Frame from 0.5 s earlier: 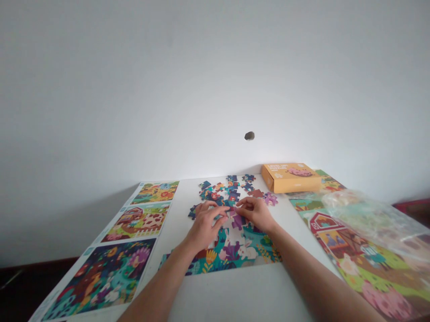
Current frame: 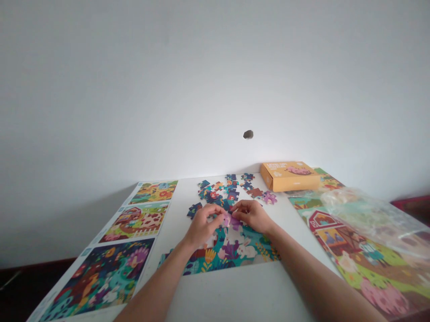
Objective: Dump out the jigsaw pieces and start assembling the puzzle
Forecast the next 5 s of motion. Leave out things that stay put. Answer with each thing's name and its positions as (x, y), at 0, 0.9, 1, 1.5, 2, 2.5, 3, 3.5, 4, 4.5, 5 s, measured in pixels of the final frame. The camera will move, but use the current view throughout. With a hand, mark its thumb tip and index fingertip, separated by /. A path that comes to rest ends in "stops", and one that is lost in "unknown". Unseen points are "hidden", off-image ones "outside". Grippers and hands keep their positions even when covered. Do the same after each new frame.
purple and pink puzzle piece: (231, 221) (232, 236) (232, 235) (232, 235) (233, 237) (233, 235) (236, 234) (245, 205) (245, 202) (244, 204) hidden
left hand: (223, 215)/(227, 215) (223, 225)/(227, 228) (223, 225)/(227, 228) (227, 229)/(228, 227) (230, 235)/(228, 226) (228, 234)/(229, 227) (226, 228)/(228, 226) (225, 226)/(230, 225) (224, 226)/(230, 225) (224, 225)/(229, 225) (223, 221)/(226, 223)
right hand: (233, 216)/(232, 213) (235, 228)/(235, 229) (235, 228)/(235, 229) (235, 229)/(234, 229) (235, 229)/(235, 226) (236, 245)/(236, 229) (236, 246)/(235, 229) (248, 199)/(246, 199) (250, 202)/(250, 199) (243, 206)/(238, 201) (235, 216)/(231, 204)

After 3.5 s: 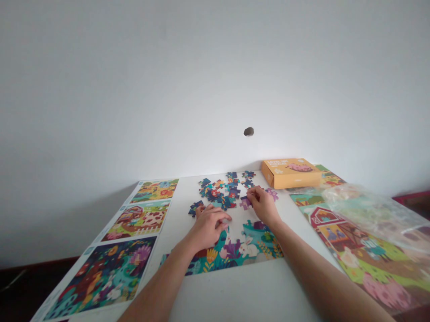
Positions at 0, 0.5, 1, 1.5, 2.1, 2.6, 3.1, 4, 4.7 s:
purple and pink puzzle piece: (246, 202) (246, 199) (245, 202) hidden hidden (246, 200) (247, 199) (228, 212) (235, 234)
left hand: (226, 223)/(231, 223) (226, 223)/(232, 222) (226, 223)/(230, 222) (225, 219)/(227, 221) (203, 209)/(203, 200) (209, 206)/(211, 197) (215, 211)/(215, 202) (224, 212)/(228, 203) (226, 219)/(231, 220)
right hand: (249, 197)/(247, 196) (251, 199)/(251, 197) (244, 203)/(239, 199) (237, 214)/(232, 202) (240, 209)/(233, 209) (245, 200)/(243, 196) (248, 200)/(245, 196) (234, 209)/(232, 204) (238, 228)/(237, 226)

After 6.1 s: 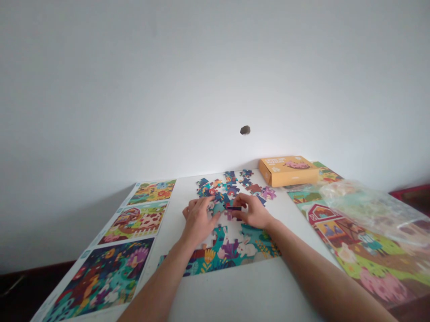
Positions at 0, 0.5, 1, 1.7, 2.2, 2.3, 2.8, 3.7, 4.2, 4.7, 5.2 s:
purple and pink puzzle piece: (233, 212) (236, 202) (244, 200) stops
teal puzzle piece: (218, 207) (222, 205) (235, 229) (236, 234) (236, 235) (236, 235) (236, 235) hidden hidden hidden hidden
left hand: (215, 212)/(215, 198) (221, 210)/(219, 196) (224, 215)/(227, 218) (223, 216)/(224, 228) (225, 218)/(231, 219) (226, 222)/(235, 215) (228, 223)/(234, 206) (228, 225)/(233, 204) (230, 229)/(234, 202) stops
right hand: (234, 213)/(236, 208) (231, 205)/(230, 199) (231, 223)/(228, 221) (229, 230)/(226, 228) (230, 231)/(227, 229) (230, 231)/(228, 228) (229, 232)/(228, 224) (229, 234)/(227, 218) (229, 233)/(227, 213) (236, 238)/(231, 209) (233, 237)/(227, 201)

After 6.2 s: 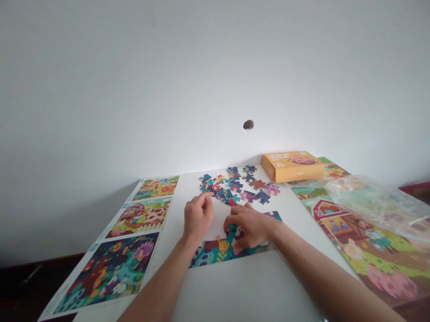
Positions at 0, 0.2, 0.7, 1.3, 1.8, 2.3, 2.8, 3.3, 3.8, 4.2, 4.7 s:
partly assembled puzzle section: (233, 246) (240, 243) (248, 241) (245, 244) stops
dark blue patterned puzzle piece: hidden hidden hidden hidden hidden (213, 201) (225, 196) (225, 203) (227, 226) stops
left hand: (210, 198)/(213, 194) (210, 199)/(214, 196) (211, 201)/(215, 198) (216, 205)/(218, 198) (219, 208)/(223, 201) (215, 205)/(212, 194) (212, 202)/(219, 195) (218, 200)/(220, 195) (224, 204)/(227, 206) (224, 208)/(230, 204) (235, 249)/(238, 202)
right hand: (234, 253)/(227, 233) (240, 247)/(234, 231) (239, 232)/(241, 226) (239, 209)/(238, 197) (243, 202)/(243, 194) (246, 200)/(242, 190) (236, 201)/(233, 191) (234, 203)/(231, 197) (231, 216)/(232, 220) (231, 221)/(234, 221) (234, 221)/(238, 221)

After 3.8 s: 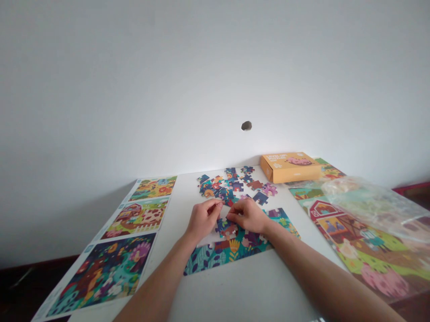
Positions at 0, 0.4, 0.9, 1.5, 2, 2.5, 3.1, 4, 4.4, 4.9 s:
dark blue patterned puzzle piece: (225, 226) (225, 228) (227, 229) (227, 227) (225, 227) (226, 226) (226, 228) (234, 213) (244, 196) (242, 194)
left hand: (222, 205)/(225, 207) (222, 208)/(227, 205) (232, 249)/(236, 203) (226, 228)/(233, 201) (227, 233)/(234, 202) (227, 232)/(234, 203) (233, 237)/(233, 203) (234, 230)/(231, 206) (215, 205)/(213, 196) (212, 206)/(207, 196)
right hand: (229, 216)/(230, 220) (229, 221)/(232, 221) (232, 221)/(235, 221) (230, 227)/(232, 222) (231, 227)/(231, 222) (231, 226)/(231, 221) (232, 227)/(231, 222) (231, 219)/(233, 217) (248, 192)/(246, 192) (247, 195)/(244, 195)

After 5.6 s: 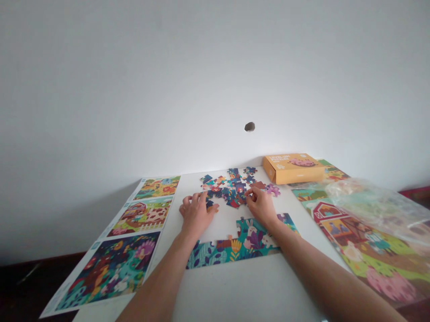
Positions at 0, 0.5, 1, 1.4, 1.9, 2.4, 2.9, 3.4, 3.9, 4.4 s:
reddish-brown puzzle piece: (259, 185) (259, 185) (251, 189) (245, 191) (231, 201) (228, 200) (230, 201) (232, 199) (229, 203) (228, 208)
left hand: (215, 204)/(208, 193) (217, 207)/(220, 196) (225, 212)/(227, 200) (230, 216)/(233, 206) (223, 209)/(227, 191) (222, 203)/(222, 194) (223, 203)/(224, 195) (224, 205)/(224, 196) (225, 207)/(226, 194) (222, 201)/(219, 198)
right hand: (250, 197)/(246, 196) (242, 203)/(238, 194) (252, 197)/(251, 193) (245, 198)/(247, 184) (232, 213)/(229, 196) (239, 204)/(236, 190) (236, 208)/(230, 193) (237, 202)/(233, 194) (235, 206)/(233, 198) (232, 212)/(228, 205)

